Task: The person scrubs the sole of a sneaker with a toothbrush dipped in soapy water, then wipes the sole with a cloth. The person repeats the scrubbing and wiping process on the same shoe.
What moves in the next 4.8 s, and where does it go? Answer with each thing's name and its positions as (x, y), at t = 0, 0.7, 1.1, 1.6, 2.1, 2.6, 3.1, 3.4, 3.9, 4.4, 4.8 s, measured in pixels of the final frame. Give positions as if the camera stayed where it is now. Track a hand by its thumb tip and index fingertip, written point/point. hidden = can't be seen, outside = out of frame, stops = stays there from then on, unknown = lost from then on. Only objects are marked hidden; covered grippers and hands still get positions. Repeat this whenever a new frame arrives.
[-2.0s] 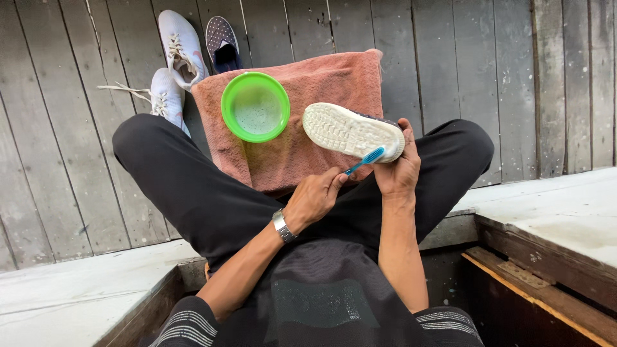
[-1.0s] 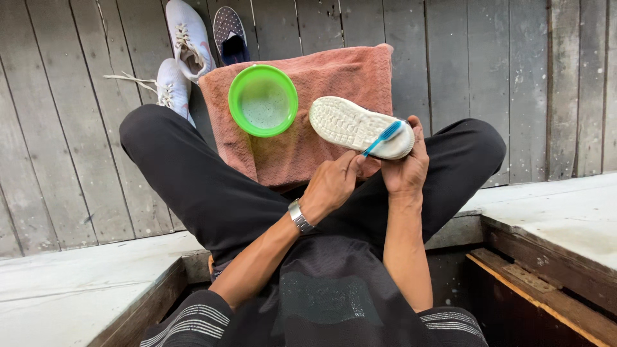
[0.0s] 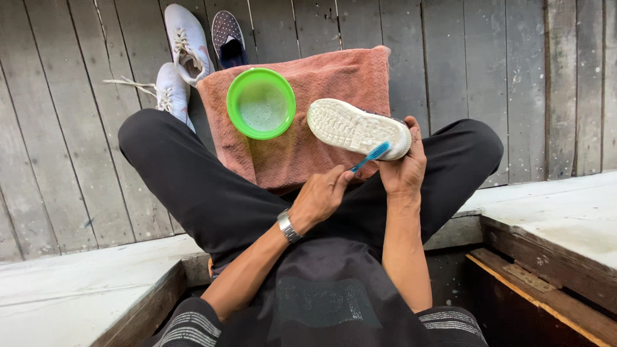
blue toothbrush: (364, 161) (355, 150) (354, 151) (339, 150) (337, 151) (340, 153) (323, 137) (316, 135) (322, 141) (322, 142) (317, 133)
left hand: (352, 170)/(343, 183) (341, 164)/(338, 175) (344, 164)/(343, 178) (328, 165)/(329, 180) (325, 165)/(324, 173) (329, 166)/(329, 178) (314, 152)/(315, 164) (308, 148)/(311, 162) (316, 157)/(315, 171) (316, 156)/(315, 170) (311, 149)/(313, 160)
right hand: (413, 129)/(404, 119) (414, 130)/(406, 119) (414, 131)/(407, 122) (409, 146)/(402, 133) (410, 142)/(403, 131) (415, 134)/(408, 121) stops

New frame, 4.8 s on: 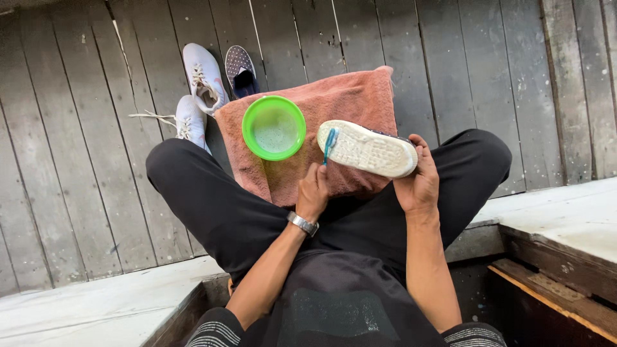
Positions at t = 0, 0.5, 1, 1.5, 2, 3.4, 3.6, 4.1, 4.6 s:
blue toothbrush: (327, 151) (337, 162) (333, 161) (322, 150) (335, 161) (342, 161) (334, 156) (340, 165) (322, 150)
left hand: (322, 166)/(324, 177) (331, 176)/(328, 185) (328, 173)/(325, 183) (319, 165)/(321, 176) (330, 175)/(327, 185) (336, 175)/(331, 183) (329, 170)/(326, 180) (335, 179)/(330, 188) (318, 166)/(317, 177)

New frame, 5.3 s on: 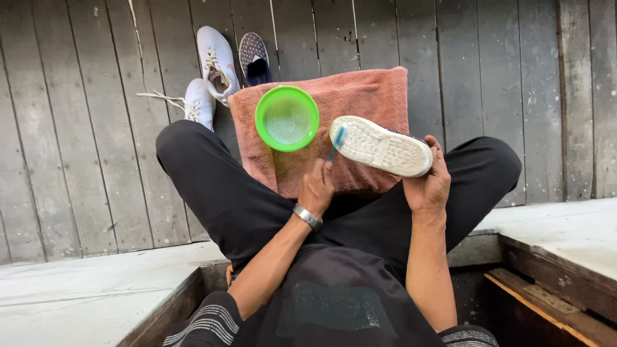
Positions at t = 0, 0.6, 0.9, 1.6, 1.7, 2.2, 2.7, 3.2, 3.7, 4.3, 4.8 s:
blue toothbrush: (335, 148) (334, 147) (341, 154) (339, 152) (337, 149) (350, 164) (330, 149) (349, 164) (339, 154) (350, 164) (336, 153)
left hand: (329, 164)/(328, 173) (330, 161)/(327, 171) (333, 167)/(330, 174) (333, 168)/(331, 171) (333, 167)/(329, 170) (343, 179)/(337, 186) (326, 164)/(323, 173) (342, 178)/(337, 185) (334, 170)/(330, 174) (344, 174)/(346, 184) (328, 167)/(332, 182)

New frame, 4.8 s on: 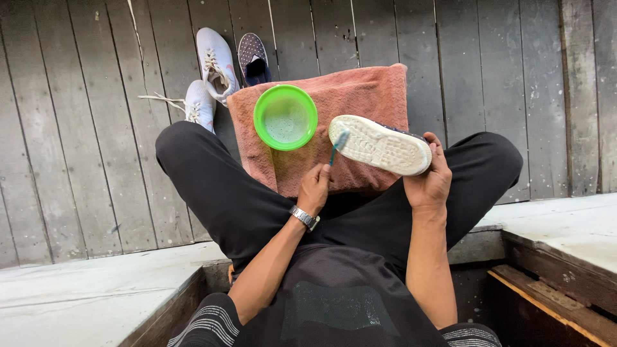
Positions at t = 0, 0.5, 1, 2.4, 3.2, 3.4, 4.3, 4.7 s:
blue toothbrush: (335, 151) (333, 150) (339, 163) (339, 154) (348, 152) (365, 162) (348, 149) (366, 162)
left hand: (327, 165)/(331, 180) (330, 164)/(325, 167) (339, 178)/(327, 183) (337, 168)/(335, 175) (341, 165)/(347, 173) (357, 175)/(360, 181) (344, 164)/(346, 167) (359, 177)/(357, 181)

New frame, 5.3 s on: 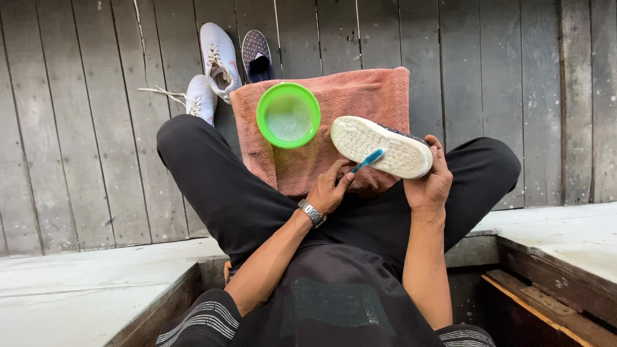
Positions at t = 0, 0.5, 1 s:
blue toothbrush: (362, 164) (361, 163) (343, 152)
left hand: (352, 173)/(352, 164) (350, 172)/(347, 160) (340, 163)/(337, 179)

